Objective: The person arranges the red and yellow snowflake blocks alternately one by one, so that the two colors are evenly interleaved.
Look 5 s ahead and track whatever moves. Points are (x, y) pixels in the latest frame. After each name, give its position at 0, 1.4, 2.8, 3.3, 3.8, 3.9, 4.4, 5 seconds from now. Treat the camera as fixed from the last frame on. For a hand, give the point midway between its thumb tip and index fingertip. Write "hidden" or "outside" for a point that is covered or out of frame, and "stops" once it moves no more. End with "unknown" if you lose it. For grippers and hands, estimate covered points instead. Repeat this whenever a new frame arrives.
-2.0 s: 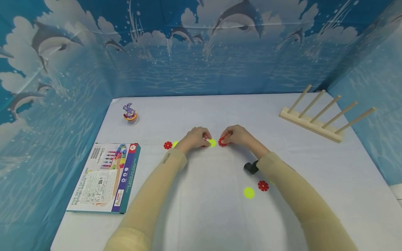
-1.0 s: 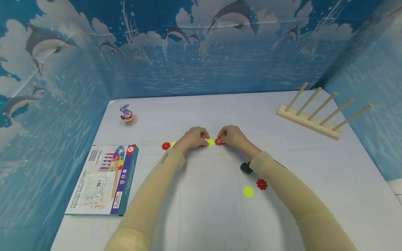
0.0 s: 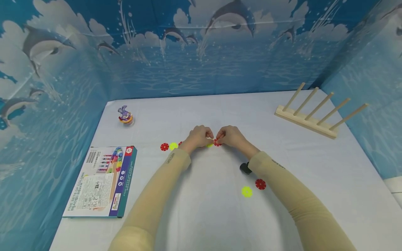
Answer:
yellow snowflake block: hidden (271, 179) (257, 162) (235, 146) (227, 142) stops
right hand: (223, 141) (268, 172) (264, 162) (242, 145) (234, 141) stops

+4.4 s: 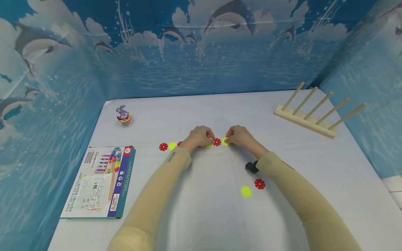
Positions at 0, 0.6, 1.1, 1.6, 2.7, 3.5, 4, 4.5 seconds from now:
left hand: (219, 141) (220, 141) (222, 140) (229, 141) stops
right hand: (233, 140) (234, 141) (234, 140) (234, 140) (245, 146) (266, 182) (265, 187) (261, 178)

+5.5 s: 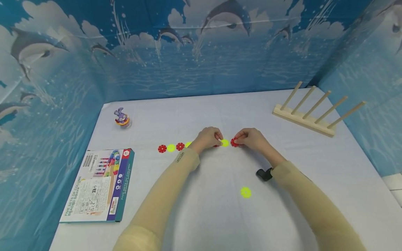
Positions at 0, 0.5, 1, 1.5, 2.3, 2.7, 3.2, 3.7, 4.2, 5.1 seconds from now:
left hand: (228, 143) (228, 142) (228, 142) (228, 142) (237, 141) stops
right hand: (241, 140) (241, 139) (241, 140) (241, 140) (241, 140) (242, 141) (246, 142) (251, 167) (251, 192) (252, 192)

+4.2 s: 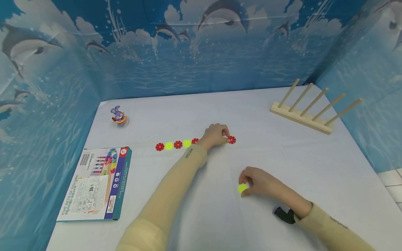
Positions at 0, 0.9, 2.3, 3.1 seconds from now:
yellow snowflake block: (243, 188) (244, 188) (241, 139) (241, 139)
right hand: (247, 190) (248, 190) (248, 136) (248, 137)

